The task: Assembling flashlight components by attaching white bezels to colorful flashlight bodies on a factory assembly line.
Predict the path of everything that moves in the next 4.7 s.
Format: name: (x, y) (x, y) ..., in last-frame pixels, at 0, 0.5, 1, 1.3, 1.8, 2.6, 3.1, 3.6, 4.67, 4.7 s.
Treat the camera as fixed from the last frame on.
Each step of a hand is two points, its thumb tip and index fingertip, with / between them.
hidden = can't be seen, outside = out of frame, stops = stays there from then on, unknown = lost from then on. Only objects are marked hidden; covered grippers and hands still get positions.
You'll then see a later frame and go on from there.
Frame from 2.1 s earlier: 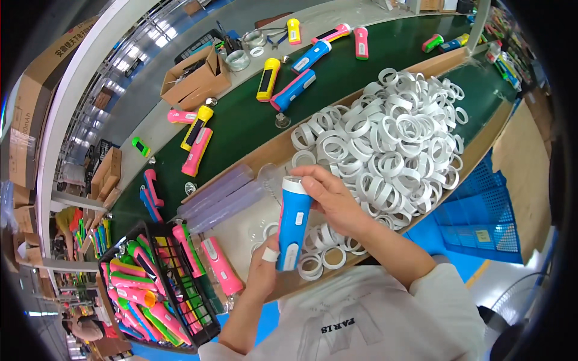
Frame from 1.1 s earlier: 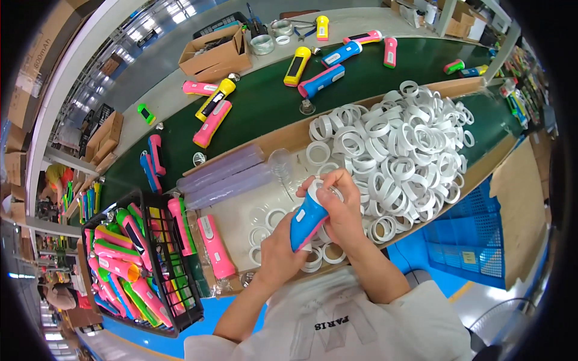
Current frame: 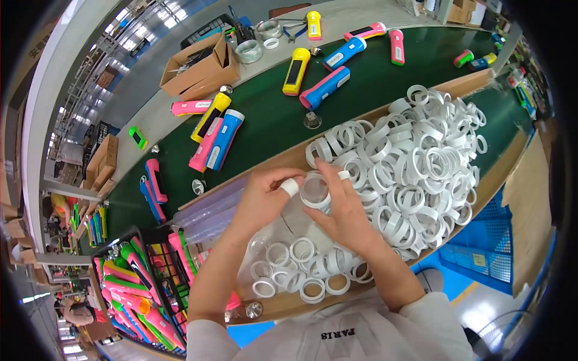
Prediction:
blue and pink flashlight: (325, 88) (313, 86) (274, 137) (322, 187) (246, 228) (294, 274) (295, 246) (291, 251) (196, 163) (195, 161)
white bezel ring: (314, 190) (316, 188) (294, 210) (303, 224) (318, 249) hidden hidden (300, 216) (200, 143) (200, 143)
left hand: (297, 182)/(300, 174) (305, 109)/(293, 90) (275, 177)/(259, 153) (305, 221)/(287, 189) (275, 259)/(255, 210) (273, 298)/(285, 270) (284, 266)/(277, 237) (296, 280)/(279, 245) (205, 184)/(189, 165) (203, 178)/(190, 160)
right hand: (311, 209)/(320, 161) (312, 210)/(319, 166) (294, 228)/(298, 183) (285, 249)/(292, 207) (296, 268)/(300, 225) (320, 222)/(304, 224) (322, 192)/(303, 203) (311, 210)/(293, 203) (305, 214)/(307, 191) (308, 212)/(311, 191)

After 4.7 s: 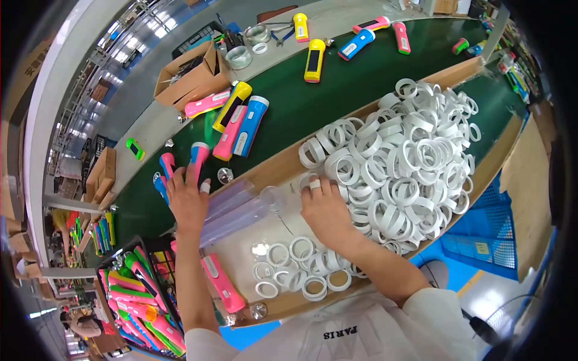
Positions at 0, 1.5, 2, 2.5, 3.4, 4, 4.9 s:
blue and pink flashlight: (197, 164) hidden (197, 193) stops
yellow and pink flashlight: (314, 60) (293, 74) (221, 231) (262, 284) (286, 268) (314, 248) (305, 267)
white bezel ring: (201, 146) hidden (195, 165) stops
white bezel ring: (309, 181) (323, 165) (299, 194) (324, 243) (325, 239) hidden hidden
left hand: (205, 181)/(192, 163) (230, 101)/(247, 98) (161, 224)/(185, 218) (212, 294)/(230, 265) (260, 286)/(280, 273) (283, 276)/(311, 253) (280, 299)/(308, 277)
right hand: (309, 209)/(310, 189) (311, 193)/(328, 148) (298, 208)/(303, 174) (322, 268)/(312, 220) (322, 223)/(299, 222) (330, 191)/(316, 216) (325, 214)/(312, 231)

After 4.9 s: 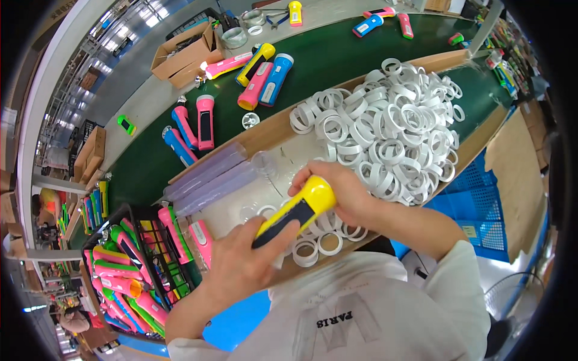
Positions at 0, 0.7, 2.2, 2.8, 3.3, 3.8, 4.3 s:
blue and pink flashlight: (275, 80) (275, 80) (275, 80) (275, 80) (275, 80) (252, 73) (266, 97)
blue and pink flashlight: (206, 123) (206, 123) (206, 123) (206, 123) (206, 123) (206, 105) (187, 142)
yellow and pink flashlight: (294, 215) (236, 168) (305, 225) (309, 217) (320, 65) (350, 61) (350, 61)
pink and yellow flashlight: (255, 86) (255, 86) (255, 86) (255, 86) (241, 81) (234, 79) (178, 129)
yellow and blue flashlight: (256, 64) (256, 64) (256, 64) (256, 64) (269, 50) (274, 41) (274, 41)
pink and blue flashlight without bezel: (184, 127) (184, 127) (184, 127) (184, 127) (184, 127) (195, 111) (156, 140)
blue and pink flashlight without bezel: (179, 147) (179, 147) (179, 147) (179, 147) (179, 147) (188, 129) (172, 162)
white bezel ring: (284, 58) (284, 58) (284, 58) (284, 58) (284, 58) (258, 56) (279, 75)
white bezel ring: hidden (249, 124) (311, 191) (323, 187) (334, 46) (368, 47) (368, 47)
left hand: (268, 259)/(296, 229) (210, 180)/(235, 174) (318, 262)/(312, 231) (303, 248)/(293, 213) (295, 67)/(288, 57) (252, 104)/(238, 80) (254, 173)/(251, 160)
right hand: (311, 166)/(298, 184) (290, 174)/(288, 155) (313, 199)/(310, 182) (314, 192)/(321, 178) (268, 186)/(266, 168) (297, 179)/(294, 160) (323, 174)/(317, 166)

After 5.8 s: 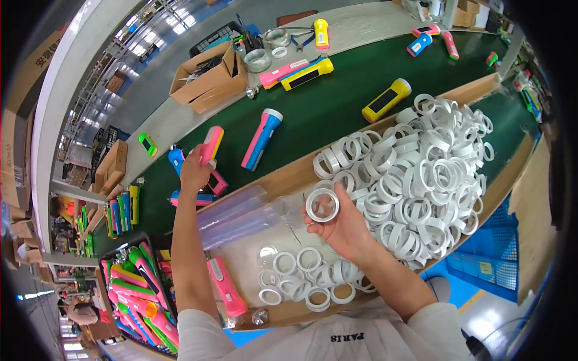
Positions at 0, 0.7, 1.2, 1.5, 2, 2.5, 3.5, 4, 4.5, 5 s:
pink and yellow flashlight: (210, 147) (260, 173) (253, 237) (268, 236) (282, 329) (305, 272) (304, 259) (275, 168) (318, 132) (318, 132)
white bezel ring: (322, 205) (311, 219) (320, 222) (329, 228) (349, 336) (339, 288) (322, 215) (293, 134) (337, 109) (337, 109)
white bezel ring: hidden hidden hidden hidden hidden hidden hidden (333, 191) (322, 197) (329, 196)
left hand: (215, 161)/(202, 144) (269, 182)/(257, 161) (290, 241)/(250, 214) (301, 236)/(266, 212) (262, 334)/(272, 302) (291, 284)/(286, 259) (271, 260)/(305, 263) (262, 167)/(273, 175) (292, 214)/(301, 200) (309, 145)/(312, 138)
right hand: (340, 183)/(327, 205) (328, 193)/(298, 210) (318, 207)/(301, 208) (324, 209)/(306, 210) outside/(296, 350) (342, 219)/(322, 227) (334, 204)/(313, 196) (339, 211)/(340, 198) (317, 216)/(321, 202) (319, 214)/(334, 169)

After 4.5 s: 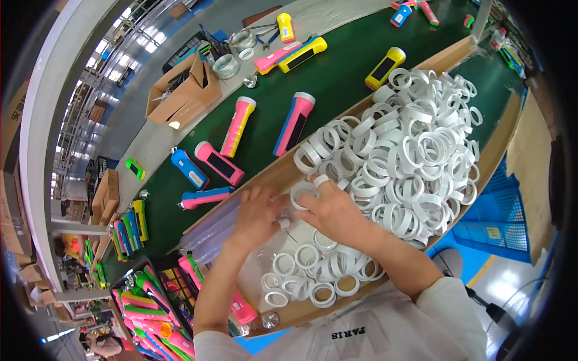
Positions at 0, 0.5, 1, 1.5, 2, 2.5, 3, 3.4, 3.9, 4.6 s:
pink and yellow flashlight: (277, 57) (277, 57) (284, 50) (298, 48) (286, 40) (259, 82) (222, 190) (205, 214) (203, 241) (267, 322)
yellow and blue flashlight: (303, 55) (303, 55) (303, 55) (322, 53) (324, 54) (292, 92) (299, 219) stops
white bezel ring: (304, 195) (309, 193) (303, 200) (313, 188) (313, 190) (328, 175) (302, 198) (286, 232) (291, 236) (322, 272)
left hand: (280, 216)/(285, 201) (281, 145)/(283, 137) (282, 80)/(280, 62) (313, 76)/(304, 61) (308, 74)/(292, 63) (275, 126)/(260, 105) (231, 217)/(216, 184) (223, 238)/(190, 200) (246, 258)/(200, 223) (239, 338)/(240, 291)
right hand: (303, 215)/(304, 200) (304, 212)/(309, 165) (302, 221)/(302, 179) (308, 208)/(309, 166) (307, 208)/(311, 166) (317, 192)/(328, 150) (300, 219)/(300, 172) (286, 255)/(277, 203) (293, 262)/(284, 222) (307, 290)/(292, 266)

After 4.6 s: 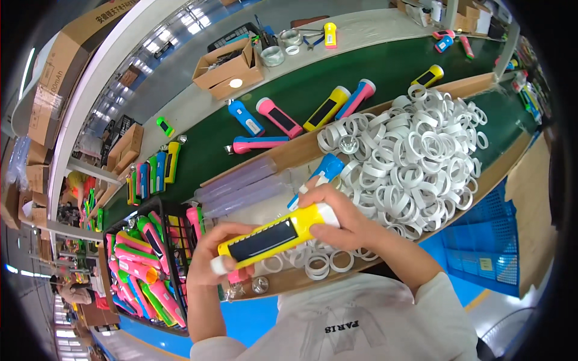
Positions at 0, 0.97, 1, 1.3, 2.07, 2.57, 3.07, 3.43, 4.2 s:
pink and yellow flashlight: (274, 236) (313, 234) (320, 219) (319, 214) (325, 237) (321, 227) (246, 142) (275, 169) (325, 230)
white bezel ring: (328, 217) hidden hidden hidden (332, 203) (338, 197) (255, 107) (294, 133) (339, 201)
left hand: (236, 264)/(248, 225) (295, 254)/(309, 224) (298, 253)/(314, 221) (289, 241)/(305, 217) (338, 272)/(328, 250) (318, 256)/(306, 232) (246, 164)/(249, 155) (254, 185)/(279, 179) (332, 258)/(319, 225)
right hand: (311, 232)/(303, 205) (341, 188)/(327, 192) (339, 186)/(328, 194) (339, 166)/(325, 186) (329, 211)/(324, 188) (329, 197)/(336, 191) (320, 224)/(331, 211) (320, 196)/(325, 171) (334, 213)/(344, 200)

